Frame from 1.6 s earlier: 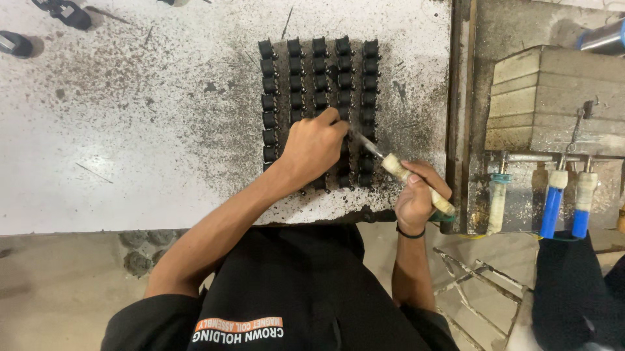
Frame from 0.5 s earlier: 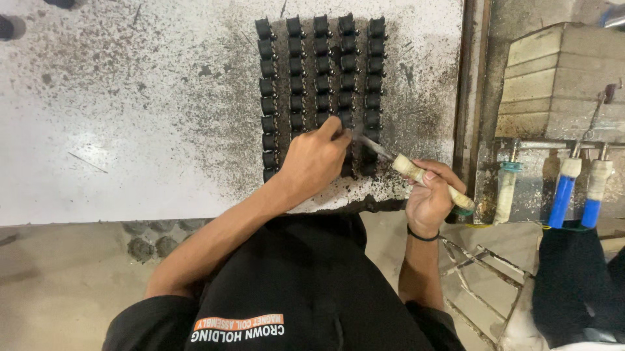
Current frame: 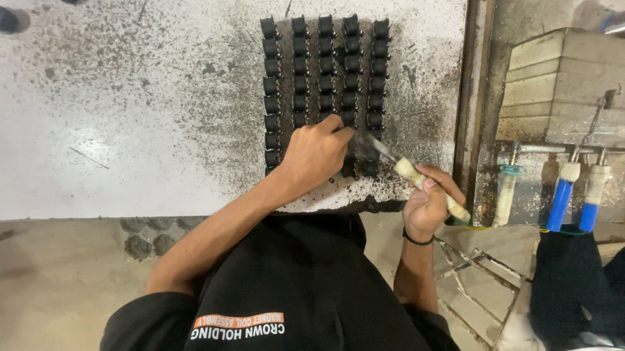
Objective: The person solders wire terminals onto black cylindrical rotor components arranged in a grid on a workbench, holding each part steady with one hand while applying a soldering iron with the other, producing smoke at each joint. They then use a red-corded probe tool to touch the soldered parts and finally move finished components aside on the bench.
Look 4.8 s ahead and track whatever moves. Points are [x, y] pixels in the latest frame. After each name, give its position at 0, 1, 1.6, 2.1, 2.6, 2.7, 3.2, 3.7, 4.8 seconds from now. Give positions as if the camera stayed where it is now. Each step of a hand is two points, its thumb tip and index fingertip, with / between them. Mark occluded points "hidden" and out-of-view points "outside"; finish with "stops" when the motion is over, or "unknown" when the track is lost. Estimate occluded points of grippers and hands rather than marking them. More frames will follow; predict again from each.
cream-handled soldering iron: [411, 174] [408, 195] [411, 191] [407, 197] [417, 198] [430, 200] [405, 217] stops
left hand: [341, 143]/[346, 137] [336, 164]/[348, 150] [340, 166]/[352, 151] [342, 160]/[349, 151] [344, 160]/[346, 152] [340, 166]/[339, 157] [337, 186]/[347, 171] [336, 188]/[344, 174] [335, 180]/[341, 172]
right hand: [428, 186]/[420, 170] [423, 211]/[420, 190] [431, 199]/[420, 186] [425, 210]/[419, 192] [434, 211]/[428, 197] [446, 214]/[439, 198] [423, 229]/[416, 210] [424, 225]/[414, 208] [420, 231]/[416, 212]

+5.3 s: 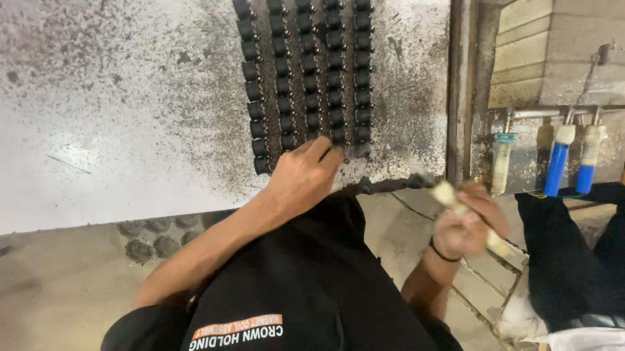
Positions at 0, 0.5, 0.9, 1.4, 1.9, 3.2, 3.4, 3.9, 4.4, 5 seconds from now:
cream-handled soldering iron: [452, 200] [520, 186] [507, 137] stops
blue-handled soldering iron with long cream wrap: [593, 140] [593, 140] [593, 140] [535, 224] [388, 150] [427, 45] [425, 45] [427, 46] [424, 45] [431, 60]
thin solder wire: hidden [382, 228] [375, 231] [391, 219] [319, 232] [275, 90] [275, 89] [279, 94] [281, 93] [287, 103]
left hand: [334, 162]/[337, 157] [372, 231]/[385, 225] [370, 236]/[370, 231] [384, 221]/[388, 222] [384, 183]/[394, 180] outside outside outside outside outside
right hand: [470, 220]/[468, 212] [549, 222]/[533, 201] [531, 179]/[542, 170] [532, 239]/[554, 242] [361, 246]/[398, 211] [442, 31]/[434, 24] [437, 30]/[432, 22] [440, 31]/[435, 23] [439, 30]/[434, 23] [448, 49]/[443, 40]

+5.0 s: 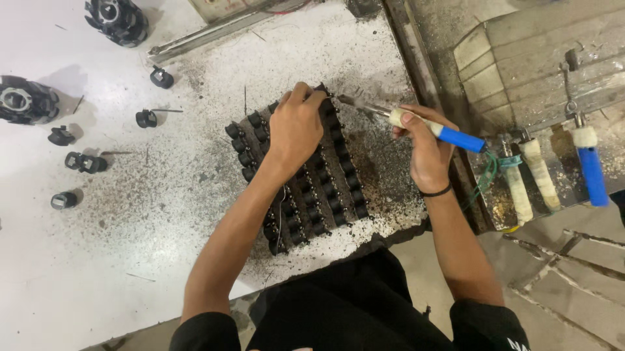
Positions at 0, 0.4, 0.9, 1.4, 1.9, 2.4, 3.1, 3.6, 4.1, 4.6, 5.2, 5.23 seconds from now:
blue-handled soldering iron with long cream wrap: [406, 120] [404, 122] [405, 121] [405, 122] [416, 136] [414, 139] [415, 140] [411, 143] [426, 151] [417, 164] stops
thin solder wire: [282, 202] [284, 203] [286, 204] [285, 203] [278, 213] [285, 216] [286, 221] [285, 217] [281, 231] [281, 254] stops
left hand: [314, 103]/[320, 98] [321, 106]/[325, 101] [326, 104]/[326, 105] [322, 106]/[326, 102] [316, 107]/[315, 104] [327, 122]/[331, 118] [331, 124]/[333, 122] [331, 120]/[332, 119] [323, 123]/[323, 118] [335, 141]/[338, 137] stops
right hand: [408, 116]/[403, 108] [403, 117]/[398, 110] [404, 116]/[399, 110] [406, 116]/[401, 109] [419, 129]/[413, 121] [415, 134]/[410, 127] [415, 136]/[409, 129] [413, 138]/[405, 130] [429, 146]/[424, 137] [419, 160]/[414, 150] stops

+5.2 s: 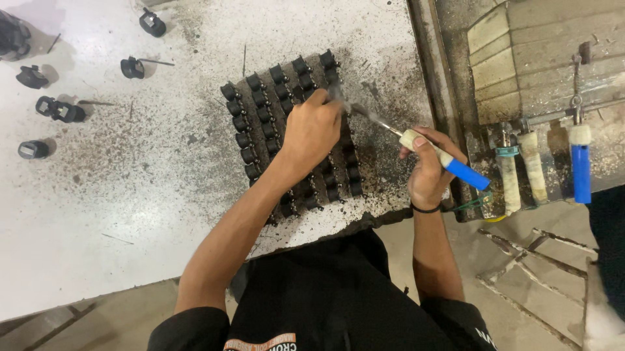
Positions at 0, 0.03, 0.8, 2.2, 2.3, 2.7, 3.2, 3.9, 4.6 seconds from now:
blue-handled soldering iron with long cream wrap: [416, 142] [414, 143] [425, 163] [417, 161] [417, 160] [417, 162] [433, 173] [424, 177] [421, 177]
thin solder wire: [270, 224] [270, 224] [273, 229] hidden hidden hidden [344, 129] hidden hidden
left hand: [336, 111]/[340, 108] [337, 111]/[340, 108] [331, 124]/[335, 117] [339, 128]/[342, 122] [341, 126]/[341, 122] [341, 128]/[339, 125] [337, 140]/[338, 132] [343, 152]/[349, 144] [341, 147]/[346, 140]
right hand: [419, 140]/[415, 130] [420, 139]/[416, 130] [433, 162]/[428, 149] [423, 162]/[419, 149] [425, 160]/[421, 147] [426, 161]/[422, 148] [442, 173]/[440, 160] [431, 178]/[426, 165] [431, 179]/[428, 165]

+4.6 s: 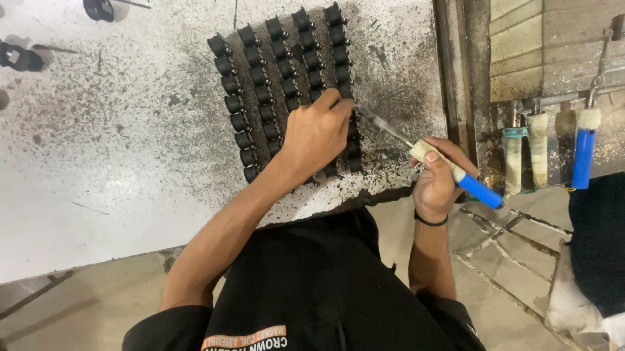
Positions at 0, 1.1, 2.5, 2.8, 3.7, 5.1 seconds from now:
blue-handled soldering iron with long cream wrap: [426, 154] [432, 173] [441, 192] [434, 194] [432, 199] [430, 220]
left hand: [343, 117]/[348, 109] [345, 142]/[353, 131] [338, 152]/[345, 145] [341, 163]/[354, 144] [345, 159]/[353, 148] [346, 180]/[357, 166]
right hand: [436, 156]/[434, 141] [438, 174]/[436, 159] [450, 195]/[448, 178] [441, 196]/[440, 181] [441, 200]/[440, 183] [436, 224]/[438, 207]

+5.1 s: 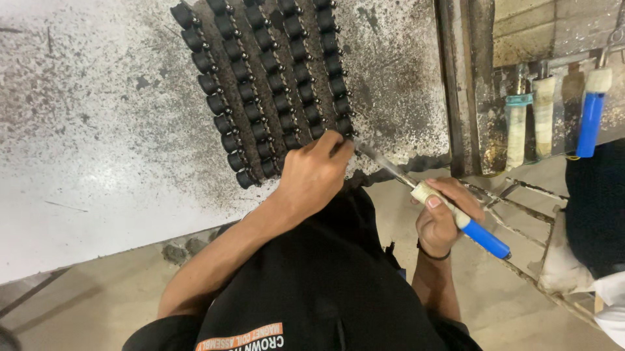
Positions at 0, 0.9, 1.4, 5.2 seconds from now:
blue-handled soldering iron with long cream wrap: [430, 197] [426, 203] [423, 201] [582, 123]
left hand: [338, 160]/[350, 144] [337, 159]/[347, 146] [338, 156]/[347, 147] [143, 202]/[140, 196]

